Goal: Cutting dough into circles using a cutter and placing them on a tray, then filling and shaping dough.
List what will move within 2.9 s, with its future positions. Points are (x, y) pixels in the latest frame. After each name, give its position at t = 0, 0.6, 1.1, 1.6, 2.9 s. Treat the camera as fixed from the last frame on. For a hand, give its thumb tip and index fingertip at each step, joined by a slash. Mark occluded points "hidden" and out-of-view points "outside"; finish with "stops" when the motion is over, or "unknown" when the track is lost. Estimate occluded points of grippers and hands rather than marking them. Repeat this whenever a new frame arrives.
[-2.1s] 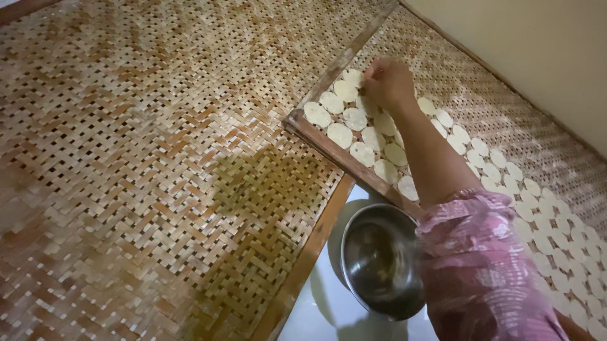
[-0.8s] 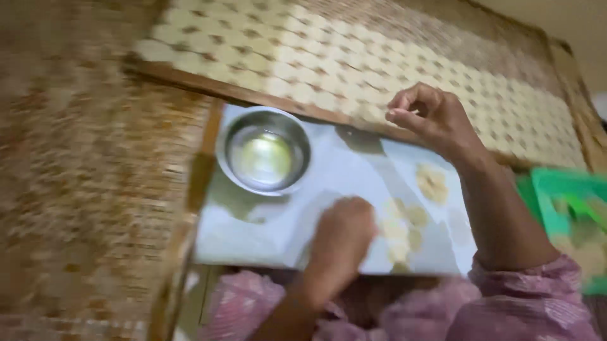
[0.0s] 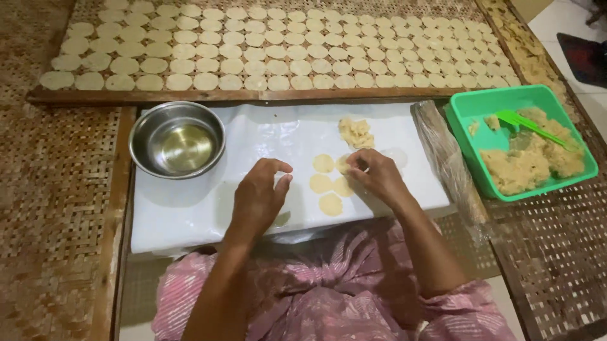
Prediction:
thin round dough disc: (345, 165) (343, 168) (349, 162) (343, 159) (314, 168)
left hand: (288, 178)/(285, 169) (289, 183)/(286, 174) (295, 183)/(293, 175) (309, 178)/(306, 157) (302, 168)/(309, 157)
right hand: (350, 172)/(351, 162) (344, 167)/(341, 156) (359, 157)/(353, 149) (353, 158)/(350, 145) (331, 155)/(328, 144)

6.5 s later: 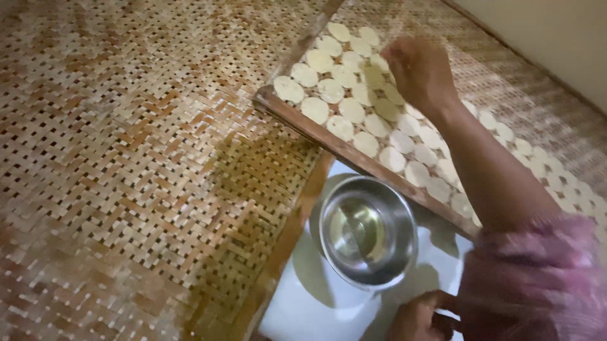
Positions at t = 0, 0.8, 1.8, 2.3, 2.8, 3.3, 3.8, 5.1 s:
thin round dough disc: hidden outside outside outside outside outside outside (458, 150)
left hand: (447, 332)/(464, 317) outside/(493, 330) outside/(479, 323) outside/(475, 331) (457, 340)/(448, 309) outside/(464, 306) outside/(488, 323) outside
right hand: (389, 58)/(385, 58) outside outside outside/(500, 332) outside outside outside (492, 138)/(479, 127)

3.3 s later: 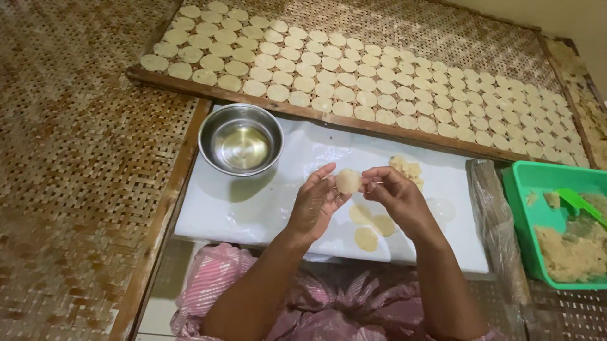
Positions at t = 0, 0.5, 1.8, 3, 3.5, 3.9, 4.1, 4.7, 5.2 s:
thin round dough disc: (348, 181) (347, 180) (282, 61) (198, 19) stops
left hand: (328, 177)/(333, 166) (331, 174)/(338, 163) (332, 208)/(338, 195) unknown
right hand: (371, 186)/(366, 176) (370, 175)/(363, 165) (296, 43)/(289, 40) (215, 11)/(209, 6) (229, 35)/(206, 17) (232, 37)/(218, 30) (261, 87)/(253, 85) (416, 208)/(408, 195) (414, 229)/(408, 218)

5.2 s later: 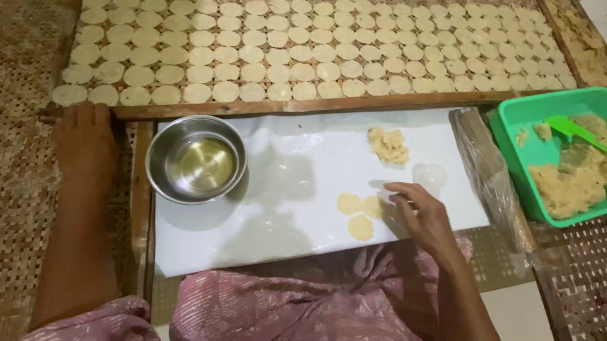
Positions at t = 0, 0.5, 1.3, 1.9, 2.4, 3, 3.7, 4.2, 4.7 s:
thin round dough disc: (349, 204) (349, 204) (349, 204) (349, 204) (337, 197) (350, 202) (332, 203) (330, 200) (323, 195)
left hand: (104, 130)/(100, 119) (112, 123)/(106, 112) (128, 131)/(111, 125) (116, 145)/(106, 137) (100, 148)/(83, 119) (196, 189)/(215, 155) (296, 191)/(318, 184) (293, 185)/(311, 173) (295, 184)/(311, 170)
right hand: (397, 199)/(389, 188) (364, 212)/(358, 196) (363, 204)/(360, 191) (363, 199)/(359, 182) (331, 206)/(329, 185) (356, 197)/(349, 181) (358, 194)/(344, 180) (356, 198)/(344, 182) (349, 179)/(346, 161)

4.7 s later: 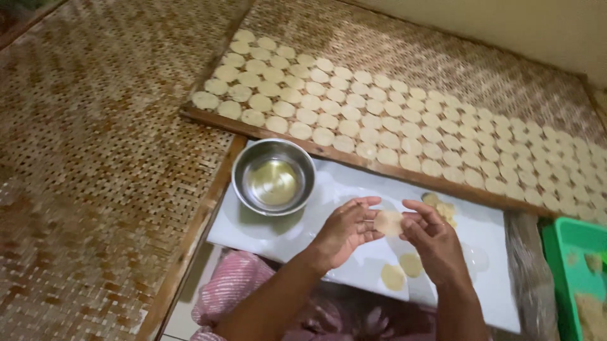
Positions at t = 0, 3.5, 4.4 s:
thin round dough disc: (388, 223) (258, 25) (258, 25)
left hand: (364, 206)/(376, 201) (380, 256)/(382, 254) (386, 233)/(382, 230)
right hand: (407, 221)/(406, 206) (324, 56)/(319, 49) (463, 253)/(456, 247)

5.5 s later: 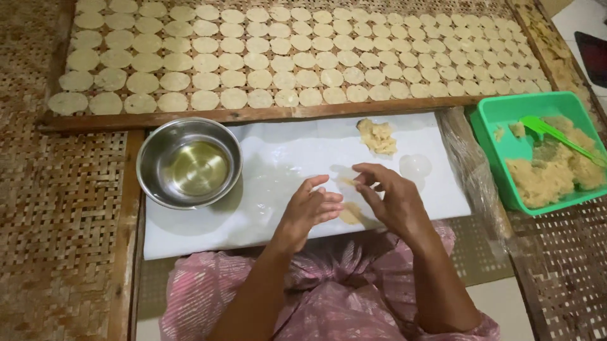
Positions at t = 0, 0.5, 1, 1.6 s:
thin round dough disc: (347, 182) (322, 189) (321, 189) (312, 184)
left hand: (323, 188)/(326, 180) (312, 187)/(309, 168) (307, 187)/(308, 169) (292, 187)/(292, 169)
right hand: (359, 188)/(359, 166) (333, 220)/(328, 193) (336, 184)/(332, 168) (331, 166)/(325, 158)

